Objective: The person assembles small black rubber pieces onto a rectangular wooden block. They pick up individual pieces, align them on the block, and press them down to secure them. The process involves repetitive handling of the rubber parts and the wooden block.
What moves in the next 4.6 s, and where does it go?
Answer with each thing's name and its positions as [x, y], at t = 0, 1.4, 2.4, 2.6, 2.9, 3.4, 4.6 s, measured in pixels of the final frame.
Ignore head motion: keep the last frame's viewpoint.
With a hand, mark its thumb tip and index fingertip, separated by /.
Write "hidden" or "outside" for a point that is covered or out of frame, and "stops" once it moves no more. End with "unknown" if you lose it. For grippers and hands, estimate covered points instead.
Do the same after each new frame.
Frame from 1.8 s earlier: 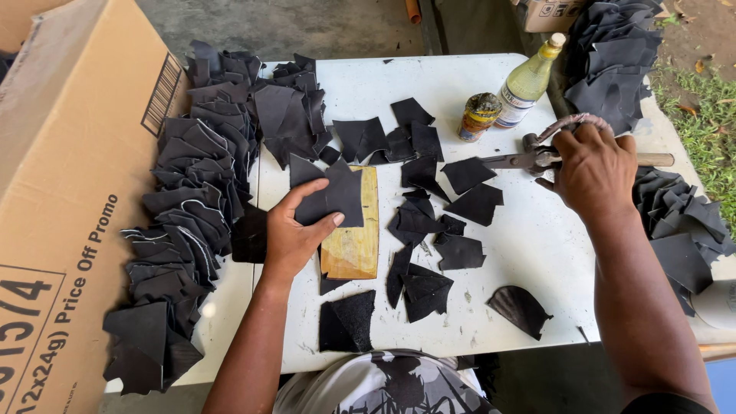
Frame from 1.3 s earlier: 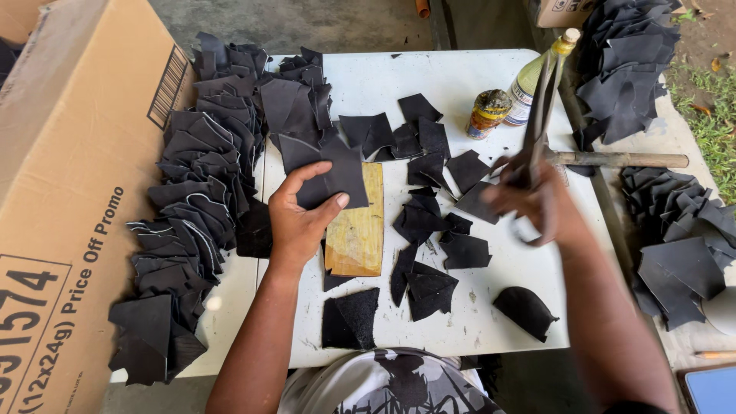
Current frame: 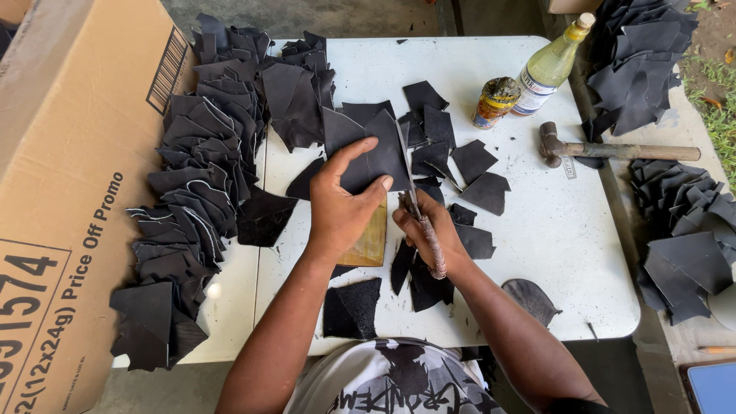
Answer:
notched black rubber piece: [366, 152] [364, 214] [364, 214] [364, 214] [364, 214] [353, 206] [337, 205]
scissors with wrapped handles: [415, 207] [522, 195] stops
small glue jar: [495, 105] [495, 105] [433, 140] [409, 148] [409, 141] [397, 150] [397, 148]
glue-crusted jar lid: [501, 90] [501, 90] [448, 124] [500, 104] [490, 150] stops
left hand: [389, 177]/[376, 137] [382, 146]/[387, 148] [440, 170]/[434, 127] [421, 173]/[412, 133] [417, 168]/[405, 129] [351, 211]/[318, 190] [342, 208]/[335, 180]
right hand: [397, 217]/[402, 220] [533, 179]/[556, 135] [442, 146]/[444, 110] [485, 133]/[505, 77] [480, 167]/[495, 117] [400, 179]/[394, 154] [412, 176]/[404, 144]

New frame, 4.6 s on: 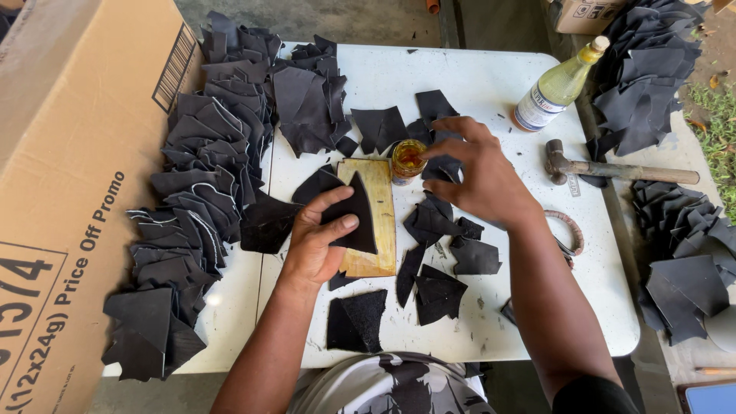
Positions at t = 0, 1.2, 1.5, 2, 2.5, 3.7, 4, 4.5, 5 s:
notched black rubber piece: [352, 219] [374, 222] [380, 223] [379, 224] [380, 216] [388, 230] [388, 223] [388, 225] [394, 232]
left hand: [356, 221]/[350, 192] [379, 236]/[380, 198] [382, 239]/[386, 203] [378, 237]/[382, 199] [382, 226]/[382, 190] [385, 246]/[390, 205] [385, 237]/[390, 198] [388, 238]/[394, 200] [390, 251]/[399, 210]
right hand: [429, 192]/[422, 159] [438, 246]/[417, 195] [436, 241]/[412, 186] [441, 253]/[408, 222] [431, 279]/[398, 244] [444, 251]/[414, 224] [436, 283]/[405, 261] [433, 280]/[413, 265] [450, 256]/[427, 228]

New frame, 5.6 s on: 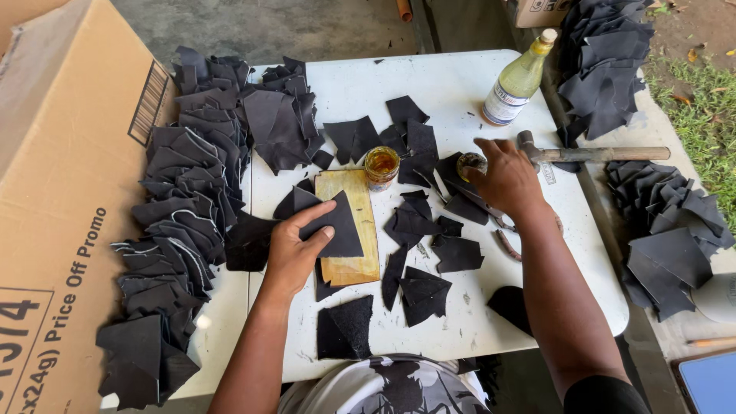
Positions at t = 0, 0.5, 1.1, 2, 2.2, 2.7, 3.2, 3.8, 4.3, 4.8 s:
notched black rubber piece: [330, 227] [340, 224] [345, 226] [343, 219] [356, 222] [361, 222] [364, 222] [367, 224] [308, 210] [315, 213]
glue-crusted jar lid: [470, 167] [413, 143] [380, 152] [392, 133] stops
rectangular yellowish wooden block: [347, 227] [347, 227] [347, 227] [350, 211] [365, 219] [367, 216] [368, 216] [370, 217] [315, 198] [327, 204]
left hand: [335, 230]/[336, 203] [342, 229]/[340, 202] [348, 233]/[321, 189] [331, 212]/[325, 192] [343, 207]/[330, 199] [341, 208]/[331, 216] [341, 207]/[334, 222] [370, 227]/[365, 212] [314, 213]/[309, 196] [321, 216]/[316, 198]
right hand: [467, 170]/[477, 140] [419, 155]/[420, 130] [384, 163]/[388, 135] [400, 168]/[460, 96] [379, 224]/[404, 160] [383, 220]/[404, 167] [382, 222]/[401, 167] [379, 221]/[400, 162] [497, 159]/[513, 161] [474, 194]/[479, 184]

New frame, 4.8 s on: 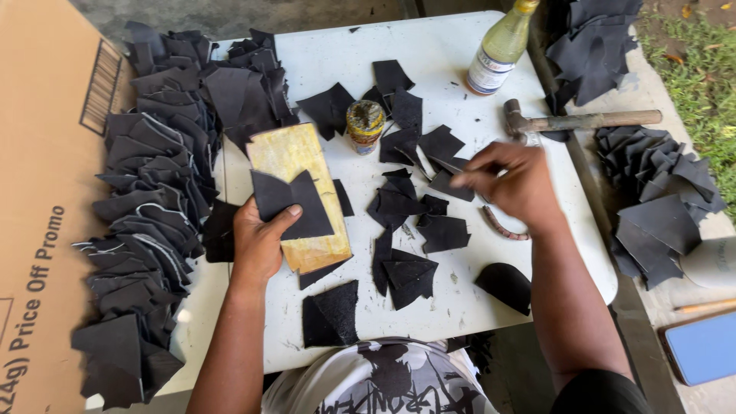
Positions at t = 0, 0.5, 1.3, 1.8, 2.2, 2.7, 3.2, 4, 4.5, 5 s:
notched black rubber piece: [292, 206] [301, 203] [334, 211] [336, 216] [340, 217] [332, 213] [337, 214] [339, 216] [333, 217] [333, 218]
rectangular yellowish wooden block: [299, 198] [308, 198] [340, 209] [345, 212] [348, 212] [339, 208] [342, 209] stops
narrow black rubber strip: [382, 260] [368, 207] [381, 208] [380, 215] [376, 215] [367, 212] [371, 210] [373, 212] stops
left hand: [298, 209]/[292, 189] [306, 207]/[299, 187] [340, 217]/[336, 198] [343, 221]/[341, 201] [347, 222]/[345, 205] [340, 216]/[333, 193] [269, 196]/[325, 190] [261, 199]/[325, 193] [324, 223]/[326, 199] [324, 223]/[327, 199]
right hand: [457, 179]/[462, 168] [396, 212]/[381, 202] [398, 202]/[391, 159] [393, 206]/[384, 159] [387, 203]/[383, 157] [393, 184]/[379, 162] [397, 183]/[382, 160] [394, 217]/[379, 166] [390, 219]/[376, 167] [389, 222]/[373, 169]

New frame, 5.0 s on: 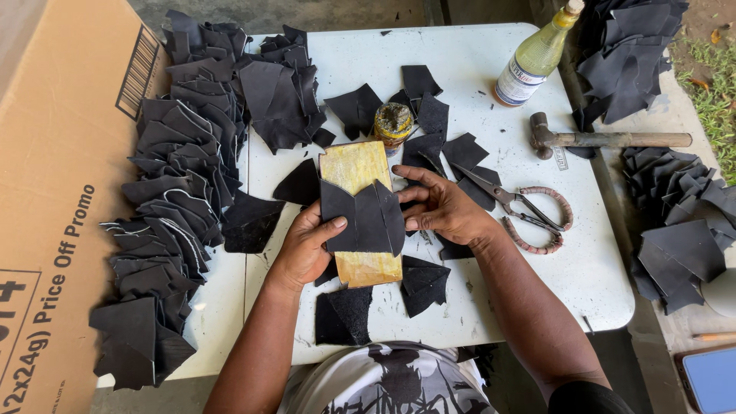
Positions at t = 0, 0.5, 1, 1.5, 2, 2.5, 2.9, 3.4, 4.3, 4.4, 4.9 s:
notched black rubber piece: [353, 217] [354, 218] [355, 218] [355, 218] [351, 216] [354, 214] [356, 215] [355, 215] [298, 198] [293, 193] [259, 214]
rectangular yellowish wooden block: [361, 214] [362, 214] [362, 215] [361, 213] [358, 211] [361, 210] [361, 209] [360, 208] [301, 189] [296, 183] [261, 206]
narrow black rubber strip: [390, 217] [391, 218] [389, 217] [391, 216] [387, 213] [389, 211] [390, 211] [390, 211] [411, 207] [391, 234] [378, 244]
left hand: [343, 222]/[348, 198] [343, 222]/[348, 199] [307, 199]/[342, 196] [299, 196]/[340, 195] [296, 195]/[338, 192] [305, 196]/[337, 193] [325, 205]/[340, 193] [342, 219]/[346, 193] [311, 196]/[288, 167] [305, 193]/[279, 162] [274, 214]/[250, 179]
right hand: [410, 225]/[396, 171] [410, 225]/[396, 173] [414, 221]/[397, 172] [411, 225]/[397, 170] [411, 221]/[397, 172] [410, 220]/[399, 174] [409, 220]/[400, 174] [409, 219]/[400, 174] [422, 212]/[422, 161] [404, 226]/[397, 179] [468, 171]/[468, 162]

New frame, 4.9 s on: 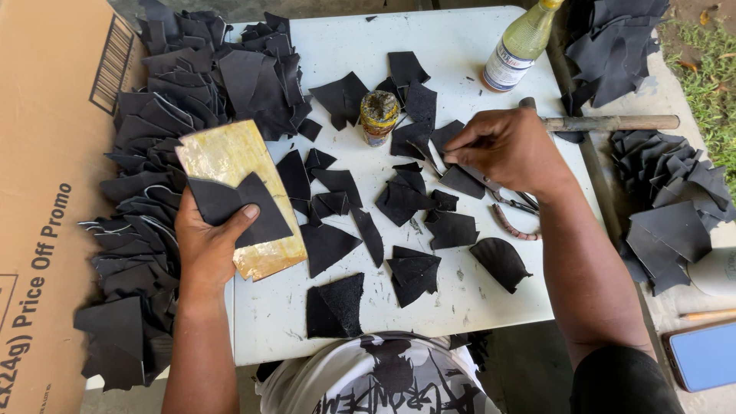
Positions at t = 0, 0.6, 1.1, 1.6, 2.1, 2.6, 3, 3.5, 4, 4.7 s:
notched black rubber piece: [239, 209] [247, 210] [232, 211] [209, 207] [189, 213] [204, 216] [249, 214] [247, 210] [243, 192] [257, 192]
small glue jar: [377, 120] [377, 120] [377, 120] [377, 120] [377, 120] [369, 122] [374, 122] [493, 82] [486, 85] [486, 85]
glue-crusted jar lid: [379, 107] [379, 107] [379, 107] [379, 107] [379, 107] [372, 110] [376, 113] [503, 72] [492, 76] [492, 76]
rectangular yellowish wooden block: [241, 200] [248, 200] [235, 202] [210, 196] [189, 202] [204, 207] [253, 206] [251, 201] [249, 184] [262, 187]
narrow black rubber strip: [368, 236] [368, 236] [375, 213] [388, 212] stops
jagged black rubber scrap: [452, 229] [435, 234] [431, 231] stops
squarish black rubber scrap: [406, 67] [406, 67] [406, 67] [406, 67] [406, 67] [406, 67] [406, 67] [406, 67] [406, 67] [417, 54]
left hand: [256, 208]/[228, 173] [261, 206]/[235, 175] [247, 211]/[220, 179] [224, 203]/[192, 173] [202, 209]/[165, 180] [215, 211]/[181, 182] [184, 202]/[221, 180] [179, 196]/[223, 174] [247, 183]/[230, 157] [261, 186]/[242, 162]
right hand: [453, 156]/[453, 147] [419, 238]/[399, 213] [376, 276]/[360, 238] [424, 148]/[429, 112] [377, 180]/[367, 160] [360, 156]/[384, 69] [363, 146]/[384, 73] [468, 101]/[529, 42] [471, 121]/[521, 58] [426, 69]/[439, 37]

